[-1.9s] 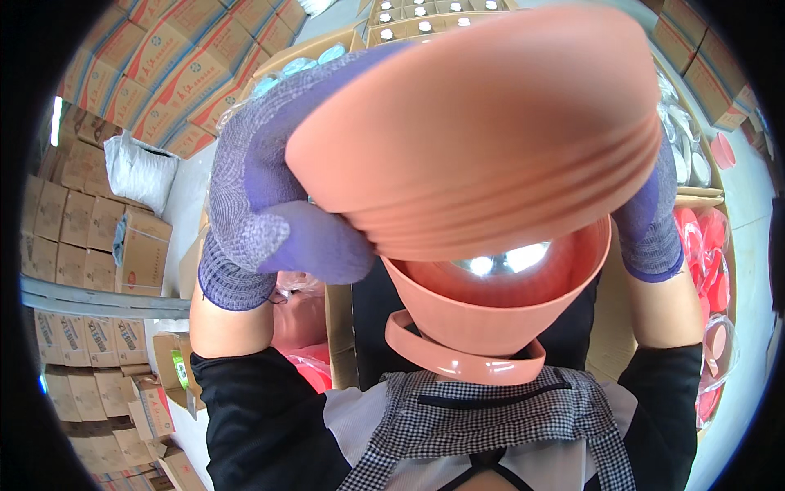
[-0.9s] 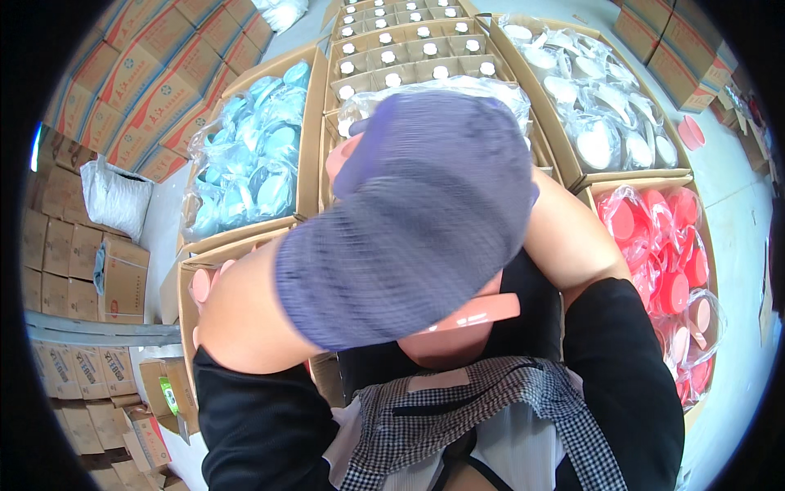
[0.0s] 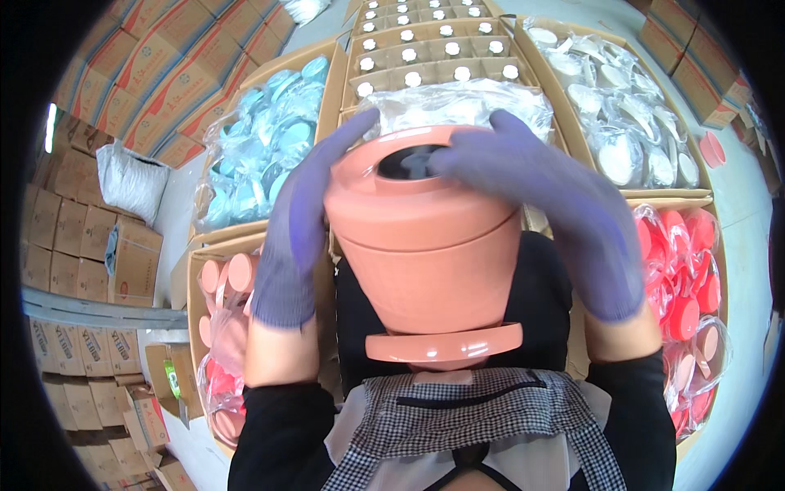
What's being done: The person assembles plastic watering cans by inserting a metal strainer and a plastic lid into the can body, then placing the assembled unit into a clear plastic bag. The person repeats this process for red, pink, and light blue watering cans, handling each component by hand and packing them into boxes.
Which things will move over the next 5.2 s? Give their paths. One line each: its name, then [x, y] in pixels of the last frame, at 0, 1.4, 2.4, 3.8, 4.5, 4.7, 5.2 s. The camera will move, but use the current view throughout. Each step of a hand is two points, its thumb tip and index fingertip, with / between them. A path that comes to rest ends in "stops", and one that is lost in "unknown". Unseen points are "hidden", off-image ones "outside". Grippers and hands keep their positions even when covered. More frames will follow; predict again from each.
pink plastic flask body with handle: [432, 288] [361, 357] [433, 353] [389, 287] [389, 287] [410, 310] [387, 380]
pink base cap with black center: [420, 190] [509, 226] [565, 268] [504, 226] [504, 226] [454, 142] hidden
clear plastic bag: [454, 107] [454, 107] [454, 107] [438, 111] [424, 196] [438, 225] [337, 267]
left hand: [351, 154]/[366, 112] [400, 219]/[446, 198] [506, 215]/[539, 202] [395, 130]/[375, 101] [381, 313]/[388, 308] [386, 385]/[396, 372] [282, 379]/[298, 361]
right hand: [510, 160]/[458, 120] [567, 274]/[526, 239] [509, 354]/[479, 309] [445, 132]/[445, 123] [502, 343]/[478, 335] [506, 353]/[486, 347] [512, 302]/[495, 290]

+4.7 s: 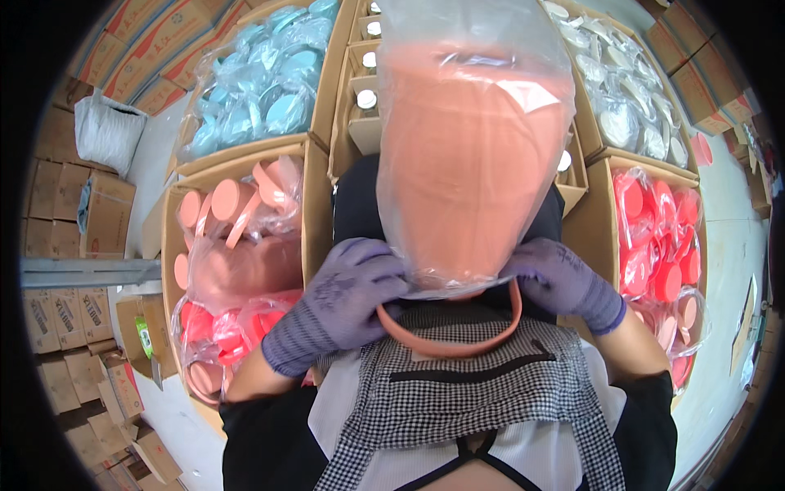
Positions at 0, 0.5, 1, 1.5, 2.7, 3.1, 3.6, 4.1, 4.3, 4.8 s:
pink plastic flask body with handle: [464, 196] [467, 249] [404, 341] [270, 302] [180, 262] [148, 200] [211, 107] [281, 79] [291, 91] [270, 92]
pink base cap with black center: [476, 76] hidden hidden hidden [234, 228] [227, 158] [281, 100] hidden hidden hidden
clear plastic bag: [472, 135] [402, 123] [474, 330] [314, 314] [205, 266] [176, 187] [225, 108] [300, 84] [309, 96] [294, 101]
light blue plastic flask with handle: hidden hidden hidden [174, 203] [285, 71] [242, 49] [339, 5] outside [484, 20] [498, 60]
clear plastic bag: hidden hidden hidden hidden [257, 64] [237, 54] outside outside [498, 8] [513, 65]
left hand: [401, 308]/[414, 292] [325, 258]/[347, 236] [283, 228]/[320, 201] [337, 245]/[289, 150] [65, 315]/[55, 304] [48, 265]/[44, 245] [145, 118]/[143, 116] [256, 67]/[262, 66] [267, 80]/[277, 81] [241, 115]/[249, 104]
right hand: [522, 278]/[504, 271] [539, 217]/[520, 207] [566, 344]/[525, 292] [277, 224]/[308, 169] outside outside unknown

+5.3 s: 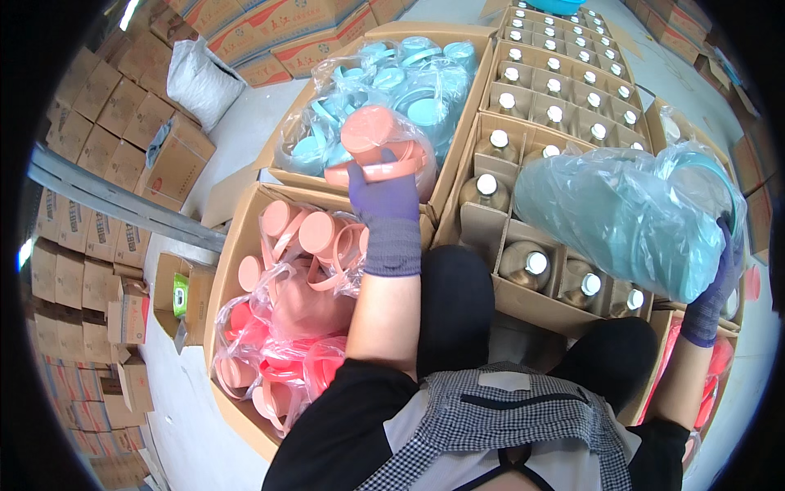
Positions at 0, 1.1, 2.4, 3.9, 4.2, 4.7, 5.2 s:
pink plastic flask body with handle: [383, 145] [402, 172] stops
light blue plastic flask with handle: [619, 215] [726, 248] [605, 421] [588, 317] [583, 359] [576, 357] [566, 348]
clear plastic bag: [626, 209] [602, 173] [495, 384] [609, 268] [632, 293] [619, 304] [568, 261]
blue and white barcode sticker: hidden hidden hidden [612, 340] [606, 354] [596, 340] [582, 323]
left hand: [365, 147]/[377, 130] [478, 150]/[477, 150] [601, 357]/[606, 326] [553, 379]/[580, 378] [567, 368]/[590, 361] [565, 379]/[591, 354] [567, 402]/[581, 376]

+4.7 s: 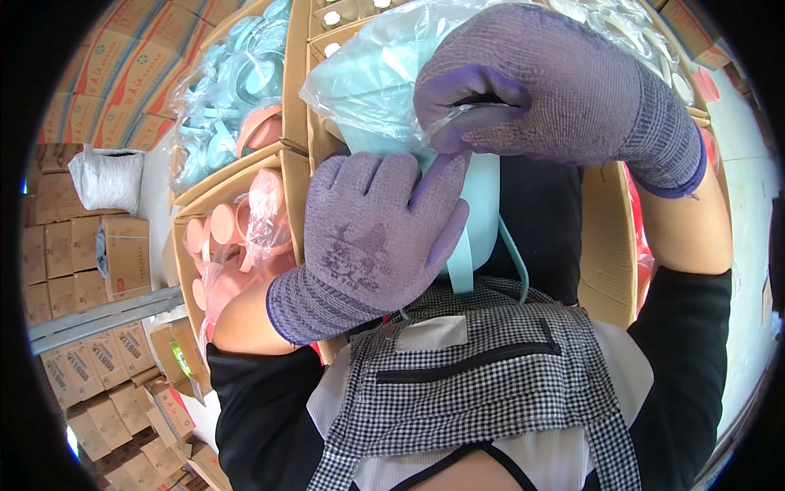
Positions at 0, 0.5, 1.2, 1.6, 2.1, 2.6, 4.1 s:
light blue plastic flask with handle: [448, 178] [429, 175] stops
clear plastic bag: [380, 68] [343, 84] [363, 29] outside [357, 5] [346, 3] [353, 25]
blue and white barcode sticker: [425, 134] [373, 122] [387, 136] [352, 133] [356, 117] [343, 72] [360, 124]
left hand: [446, 210]/[452, 160] [435, 230]/[388, 175] [363, 196]/[380, 162] [344, 174]/[350, 176] [330, 165]/[344, 128] [310, 139]/[291, 104] [353, 141]/[342, 131]
right hand: [449, 140]/[459, 131] [335, 83]/[406, 79] [438, 74]/[388, 50] [445, 47]/[370, 29] [409, 142]/[361, 106] [408, 78]/[374, 78] [431, 135]/[336, 25]

